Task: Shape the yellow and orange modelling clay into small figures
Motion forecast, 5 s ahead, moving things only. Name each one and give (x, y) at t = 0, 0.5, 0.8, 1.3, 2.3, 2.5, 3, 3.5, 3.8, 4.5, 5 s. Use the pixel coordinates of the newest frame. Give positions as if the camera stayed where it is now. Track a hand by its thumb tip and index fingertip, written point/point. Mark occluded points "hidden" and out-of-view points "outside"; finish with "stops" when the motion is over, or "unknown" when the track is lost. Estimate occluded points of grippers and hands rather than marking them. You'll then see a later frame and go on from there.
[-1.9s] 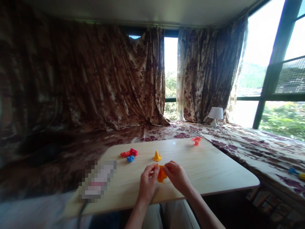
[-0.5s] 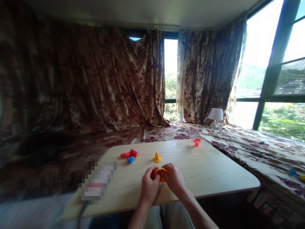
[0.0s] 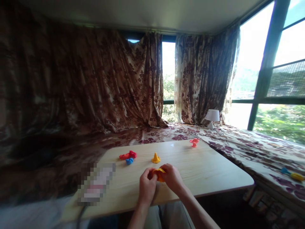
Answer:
left hand: (158, 172)/(158, 171) (158, 172)/(159, 170) (158, 173)/(158, 170) (154, 167)/(157, 167) (152, 167)/(156, 170) (152, 167)/(156, 171) (152, 167)/(156, 171) (152, 167)/(157, 171) (153, 167)/(157, 171) (157, 172)/(161, 167) (157, 172)/(160, 167)

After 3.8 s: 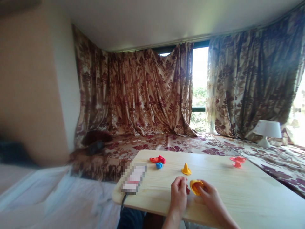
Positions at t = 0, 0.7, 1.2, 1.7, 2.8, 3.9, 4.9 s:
yellow modelling clay piece: (196, 187) (197, 188) (197, 189) (196, 187) (199, 186) (192, 178) (193, 179)
left hand: (186, 177)/(190, 182) (190, 183)/(194, 179) (190, 184)/(193, 180) (189, 183)/(192, 179) (194, 189)/(195, 177) (192, 180)/(190, 176) (192, 179)/(190, 175)
right hand: (195, 185)/(192, 186) (196, 186)/(196, 190) (195, 186)/(194, 189) (196, 185)/(193, 187) (197, 184)/(199, 189) (200, 179)/(195, 182) (199, 179)/(198, 187)

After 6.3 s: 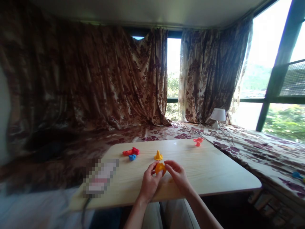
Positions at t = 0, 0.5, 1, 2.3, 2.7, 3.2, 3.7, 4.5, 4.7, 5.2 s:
yellow modelling clay piece: (160, 169) (162, 168) (161, 167) (164, 175) (164, 174) (165, 175) (163, 174) (165, 169) (166, 167) (158, 147)
left hand: (162, 169)/(160, 161) (162, 169)/(159, 159) (161, 168)/(158, 159) (162, 168)/(163, 170) (163, 167)/(164, 170) (163, 167)/(164, 171) (160, 166)/(161, 169) (160, 169)/(157, 159) (165, 173)/(164, 162) (159, 142)/(157, 143)
right hand: (165, 165)/(164, 163) (166, 164)/(166, 162) (168, 162)/(166, 160) (167, 166)/(164, 165) (167, 165)/(165, 164) (166, 166)/(165, 164) (165, 167)/(165, 164) (168, 164)/(167, 160) (171, 162)/(169, 159) (172, 162)/(170, 160)

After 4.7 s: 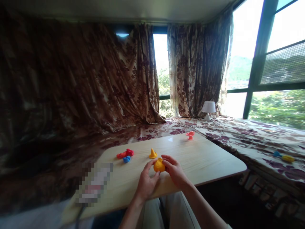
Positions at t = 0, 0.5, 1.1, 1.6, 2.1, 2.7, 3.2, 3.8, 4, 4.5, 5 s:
yellow modelling clay piece: (159, 165) (151, 147) (153, 154) (156, 149) (158, 158) (159, 157) (151, 142) (154, 153) stops
left hand: (159, 172)/(157, 160) (152, 142)/(150, 142) (154, 148)/(152, 146) (157, 140)/(156, 142) (156, 154)/(158, 148) (158, 153)/(158, 149) (153, 138)/(152, 141) (154, 146)/(152, 147) (154, 147)/(152, 147) stops
right hand: (163, 159)/(162, 157) (165, 159)/(163, 158) (165, 161)/(163, 160) (168, 156)/(164, 156) (159, 157)/(159, 161) (165, 151)/(162, 158) (166, 157)/(165, 161) (167, 161)/(164, 164) stops

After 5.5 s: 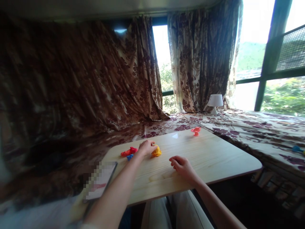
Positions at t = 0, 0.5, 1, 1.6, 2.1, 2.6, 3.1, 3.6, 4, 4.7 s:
yellow modelling clay piece: (156, 151) (156, 138) (157, 141) (153, 140) (156, 140) (159, 142) (159, 147) (161, 145) (160, 144) (160, 142)
yellow clay cone: (157, 155) (163, 153) (170, 151) (163, 138) (162, 146) stops
left hand: (156, 145)/(155, 143) (153, 137)/(153, 134) (155, 141)/(155, 140) (151, 141)/(149, 139) (155, 142)/(153, 140) (157, 137)/(159, 139) (158, 140)/(161, 144) (160, 140)/(164, 144) (158, 140)/(162, 142) (157, 141)/(157, 139)
right hand: (171, 160)/(169, 162) (171, 147)/(169, 148) (166, 144)/(165, 147) (165, 143)/(164, 147) (160, 136)/(158, 140) (159, 137)/(158, 140) (160, 141)/(158, 144) (160, 139)/(160, 143) (162, 137)/(159, 137) (162, 136)/(160, 136)

